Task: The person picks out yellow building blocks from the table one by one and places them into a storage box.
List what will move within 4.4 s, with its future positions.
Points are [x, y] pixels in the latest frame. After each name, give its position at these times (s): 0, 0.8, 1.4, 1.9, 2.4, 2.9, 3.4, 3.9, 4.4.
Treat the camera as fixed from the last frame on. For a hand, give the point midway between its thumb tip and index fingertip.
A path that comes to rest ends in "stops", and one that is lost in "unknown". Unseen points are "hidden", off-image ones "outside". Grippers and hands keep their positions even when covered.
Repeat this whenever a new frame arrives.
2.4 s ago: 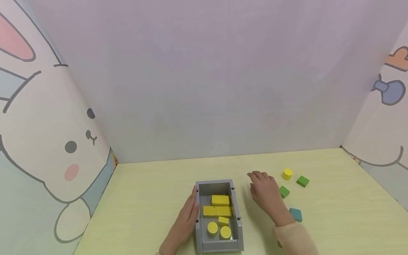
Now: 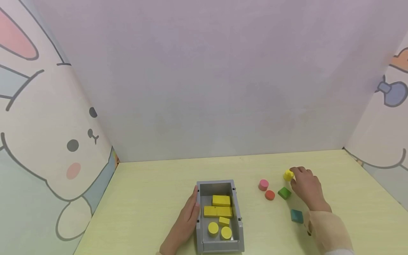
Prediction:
yellow cylinder block: [288, 176] [288, 176] [288, 175] [288, 176] [287, 175] [284, 173] [280, 173] [274, 176] [268, 181]
right hand: [295, 175] [293, 175] [291, 174] [289, 174] [289, 174] [286, 171] [282, 172] [276, 175] [271, 180]

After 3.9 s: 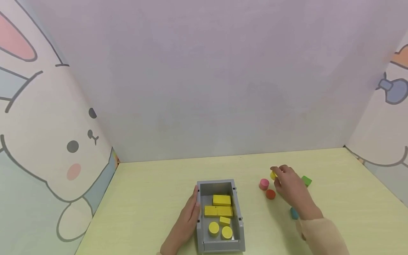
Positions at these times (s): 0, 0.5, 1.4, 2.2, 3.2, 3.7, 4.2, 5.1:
yellow cylinder block: [274, 176] [268, 181] [253, 188] [235, 196] [220, 209] [213, 216] [214, 220] [215, 221]
right hand: [277, 174] [271, 179] [257, 186] [239, 194] [219, 210] [216, 214] [216, 217] [217, 220]

